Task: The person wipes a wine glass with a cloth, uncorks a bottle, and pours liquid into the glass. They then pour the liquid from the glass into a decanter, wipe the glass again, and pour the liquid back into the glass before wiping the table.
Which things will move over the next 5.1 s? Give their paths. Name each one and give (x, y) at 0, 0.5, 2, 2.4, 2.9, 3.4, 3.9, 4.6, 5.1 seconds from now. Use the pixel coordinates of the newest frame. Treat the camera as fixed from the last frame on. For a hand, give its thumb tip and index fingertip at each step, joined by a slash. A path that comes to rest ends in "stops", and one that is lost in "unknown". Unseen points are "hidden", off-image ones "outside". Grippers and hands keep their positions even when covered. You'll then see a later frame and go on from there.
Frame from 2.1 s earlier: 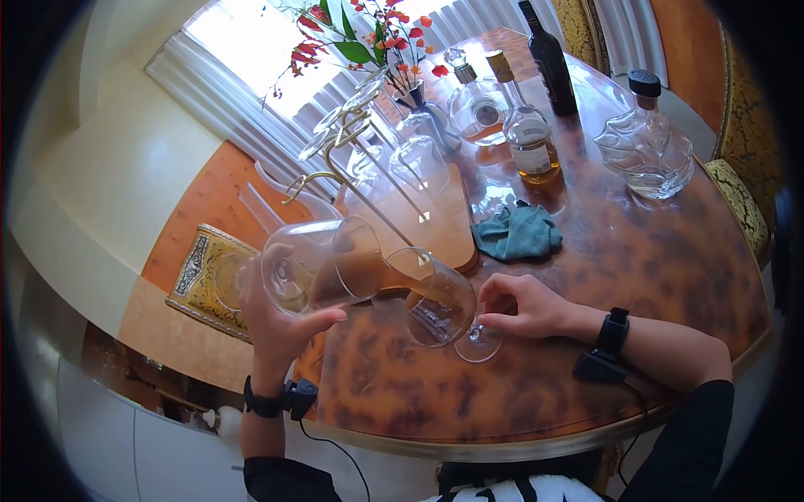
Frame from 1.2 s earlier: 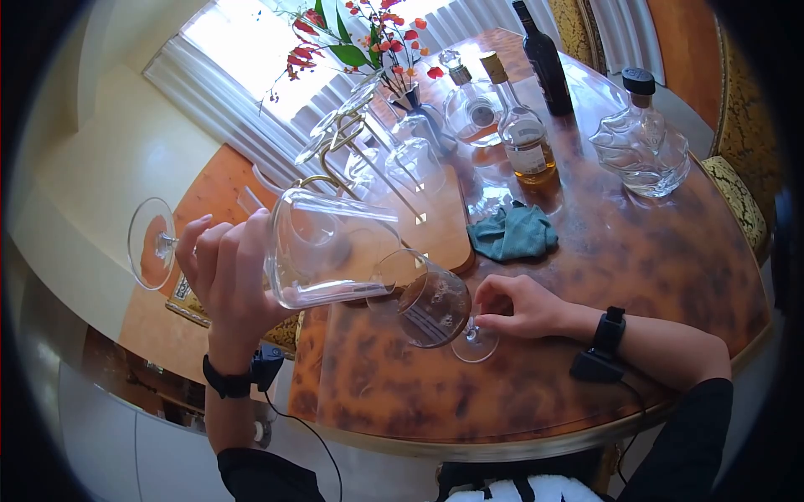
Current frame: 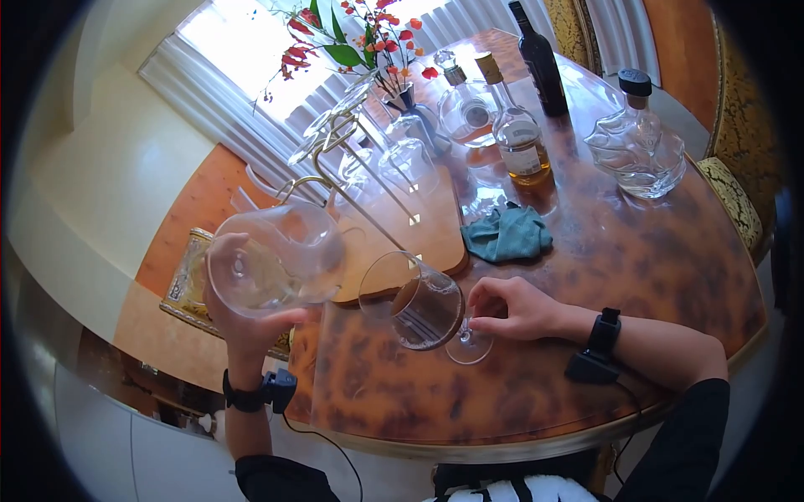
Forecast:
large clear wine glass: (266, 266) (319, 301) (350, 333) (343, 335) (336, 340) (328, 339) (276, 320) (247, 298) (214, 287)
large clear wine glass: (422, 309) (435, 303) (345, 267) (323, 268) (282, 271) (296, 248) (396, 301) (382, 321) (385, 321)
left hand: (306, 311)/(238, 238) (282, 330)/(339, 284) (336, 347)/(367, 318) (329, 347)/(359, 310) (319, 351)/(353, 313) (308, 352)/(345, 314) (268, 345)/(279, 287) (276, 341)/(218, 254) (264, 344)/(183, 229)
right hand: (472, 327)/(475, 307) (472, 330)/(471, 308) (381, 307)/(309, 222) (366, 287)/(276, 240) (320, 273)/(248, 269) (341, 279)/(254, 219) (389, 354)/(401, 245) (381, 379)/(384, 265) (384, 384)/(387, 265)

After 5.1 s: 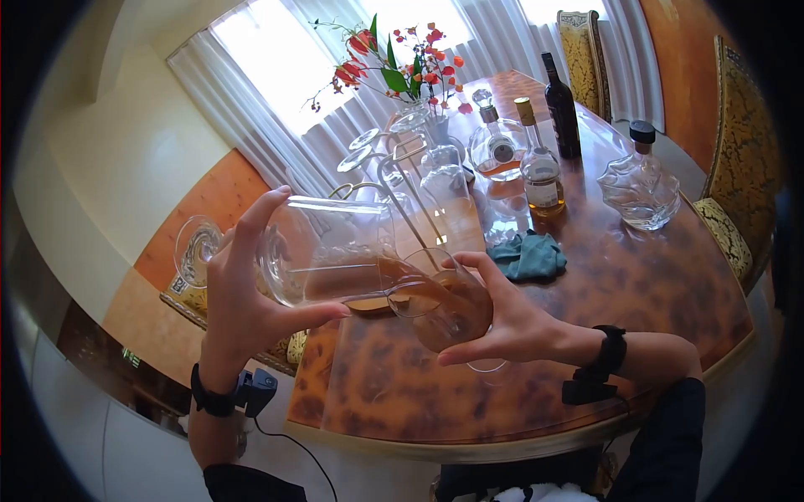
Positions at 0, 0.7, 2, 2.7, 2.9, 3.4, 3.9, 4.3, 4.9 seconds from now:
large clear wine glass: (308, 254) (325, 256) (399, 333) (390, 333) (387, 335) (335, 319) (329, 290) (340, 267) (349, 277)
large clear wine glass: (447, 307) (452, 309) (440, 255) (388, 233) (368, 248) (461, 276) (444, 316) (450, 312) (472, 291)
left hand: (350, 314)/(281, 193) (363, 318)/(300, 214) (427, 358)/(388, 283) (412, 364)/(384, 297) (407, 364)/(380, 299) (373, 343)/(319, 281) (360, 325)/(332, 249) (350, 287)/(363, 248) (385, 313)/(332, 243)
right hand: (444, 364)/(449, 261) (449, 368)/(453, 257) (464, 293)/(400, 210) (419, 237)/(342, 247) (395, 250)/(328, 260) (460, 328)/(456, 221) (441, 364)/(435, 267) (446, 362)/(445, 266) (463, 345)/(465, 239)

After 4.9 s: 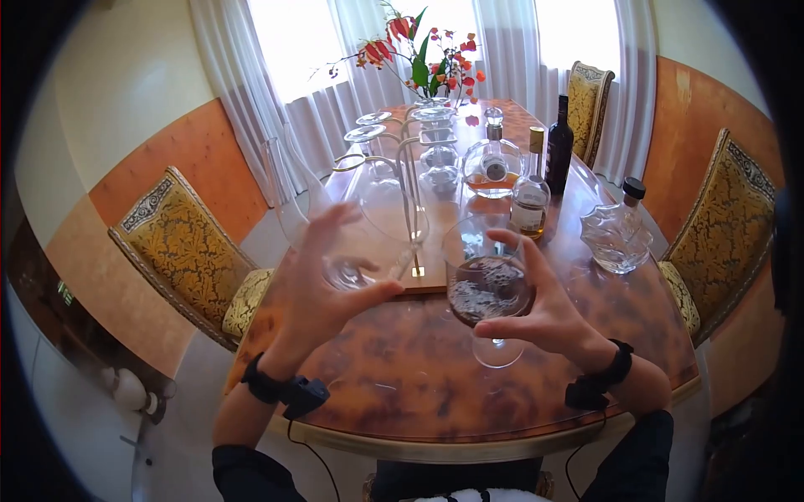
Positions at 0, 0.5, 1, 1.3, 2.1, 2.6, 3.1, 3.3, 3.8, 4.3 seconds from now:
large clear wine glass: (364, 245) (410, 305) (401, 305) (399, 300) (385, 280) stops
large clear wine glass: (489, 284) (481, 237) (450, 210) (448, 201) (471, 270) stops
teal cloth: (505, 274) (505, 274) (505, 274) (505, 274) (505, 274) (487, 269) (517, 319) (452, 364) (483, 355) (560, 320)
left hand: (399, 290)/(352, 205) (437, 333)/(407, 256) (429, 344)/(402, 264) (423, 339)/(393, 261) (399, 298)/(372, 253) (328, 276)/(346, 246) (293, 272)/(320, 250) (277, 274)/(301, 253) (256, 275)/(279, 259) (301, 272)/(326, 250)
right hand: (481, 333)/(486, 235) (499, 265)/(459, 190) (467, 216)/(403, 215) (458, 237)/(431, 162) (454, 294)/(484, 230) (505, 267)/(505, 240) (528, 338)/(519, 322) (465, 391)/(454, 370) (500, 382)/(491, 359) (555, 329)/(565, 296)

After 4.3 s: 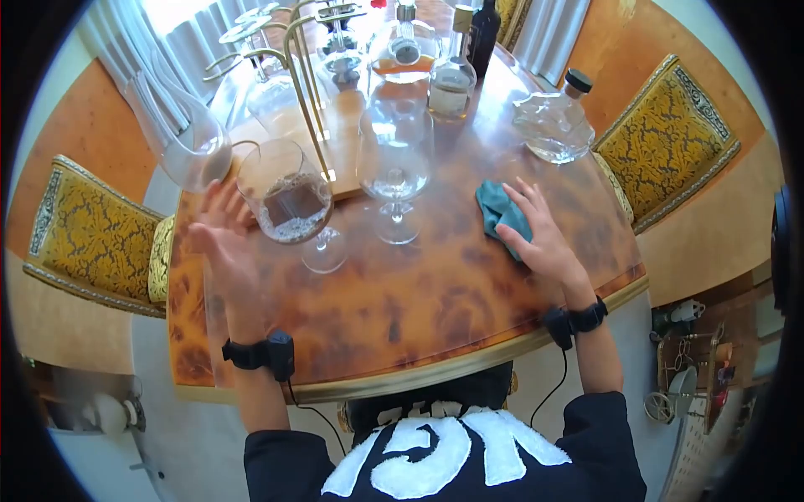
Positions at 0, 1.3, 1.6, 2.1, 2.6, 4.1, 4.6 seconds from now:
large clear wine glass: (291, 203) (247, 154) (254, 145) (264, 149) (260, 137) (267, 122) (274, 117)
large clear wine glass: (396, 163) (371, 200) (379, 197) stops
left hand: (189, 227)/(215, 184) (292, 201)/(219, 105) (287, 198)/(219, 93) (296, 210)/(240, 93) (285, 200)/(239, 70) (298, 193)/(251, 51) (295, 189)/(257, 36)
right hand: (501, 228)/(507, 191) (374, 252)/(377, 160) (384, 249)/(381, 159) stops

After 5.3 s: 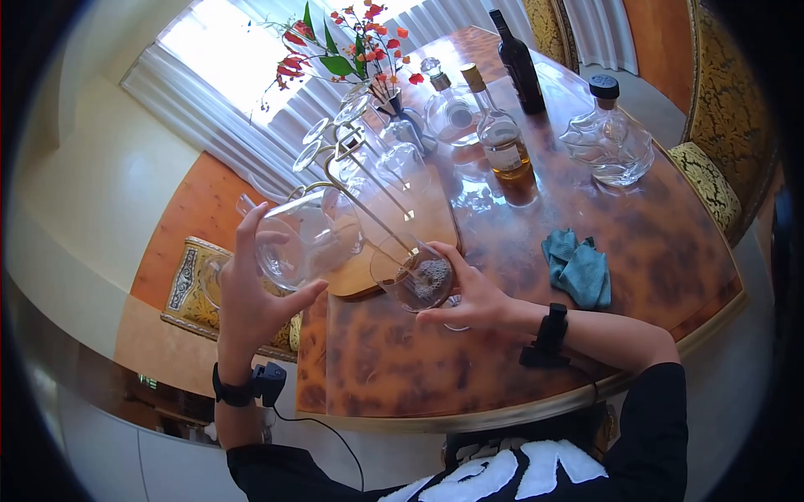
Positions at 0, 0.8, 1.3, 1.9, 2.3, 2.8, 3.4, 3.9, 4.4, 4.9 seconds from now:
large clear wine glass: (298, 245) (307, 248) (314, 251) (306, 241) (315, 236) (319, 230) (237, 227) (325, 282) (306, 299) (289, 309)
teal cloth: (575, 267) (575, 267) (575, 267) (575, 267) (575, 267) (575, 267) (575, 267) (569, 262) (488, 341) (377, 346)
left hand: (325, 285)/(268, 204) (332, 283)/(280, 201) (337, 287)/(288, 204) (325, 279)/(276, 190) (324, 273)/(291, 184) (312, 253)/(300, 195) (281, 254)/(213, 197) (328, 299)/(321, 271) (307, 313)/(305, 285) (286, 314)/(283, 292)
right hand: (423, 319)/(426, 244) (423, 319)/(426, 245) (423, 319)/(425, 245) (423, 319)/(426, 245) (423, 320)/(426, 245) (423, 320)/(426, 246) (423, 321)/(426, 243) (566, 289)/(559, 250) (474, 364)/(451, 341) (365, 356)/(352, 338)

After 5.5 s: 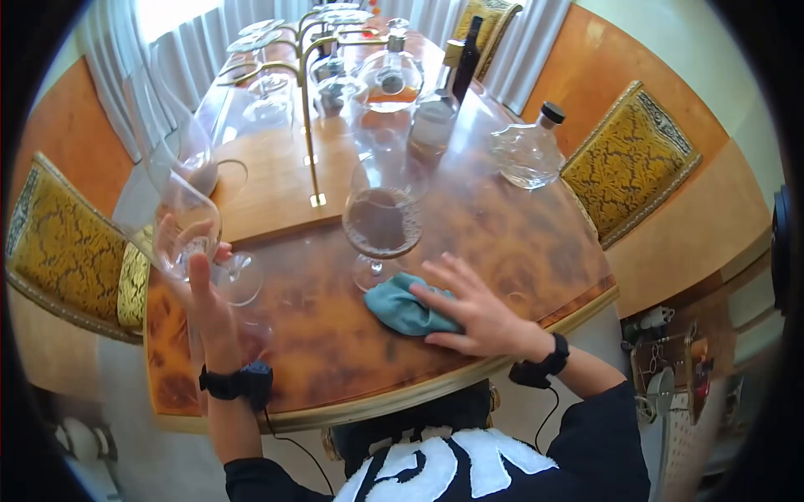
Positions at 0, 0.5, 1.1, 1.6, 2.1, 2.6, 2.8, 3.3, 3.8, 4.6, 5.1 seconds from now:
large clear wine glass: (182, 238) (227, 227) (235, 226) (242, 225) (240, 228) (241, 228) (240, 225) (244, 223) (251, 214) stops
leaf-shaped glass bottle with black cap: (528, 153) (524, 153) (528, 229) (523, 255) (469, 310) (428, 322) (464, 296) (497, 233) stops
left hand: (192, 253)/(172, 216) (248, 242)/(217, 210) (255, 239)/(221, 208) (260, 241)/(227, 207) (263, 239)/(225, 207) (267, 241)/(225, 210) (266, 241)/(226, 209) (262, 241)/(227, 207) (225, 249)/(220, 204) (165, 254)/(187, 207) (248, 424)/(211, 350)
right hand: (433, 326)/(423, 282) (531, 112)/(546, 112) (549, 196)/(554, 183) (550, 224)/(563, 203) (540, 295)/(549, 223) (440, 317)/(474, 245) (494, 270)/(515, 224) (520, 193)/(540, 176) (526, 193)/(539, 176) (526, 198)/(542, 173) (523, 197)/(534, 177)

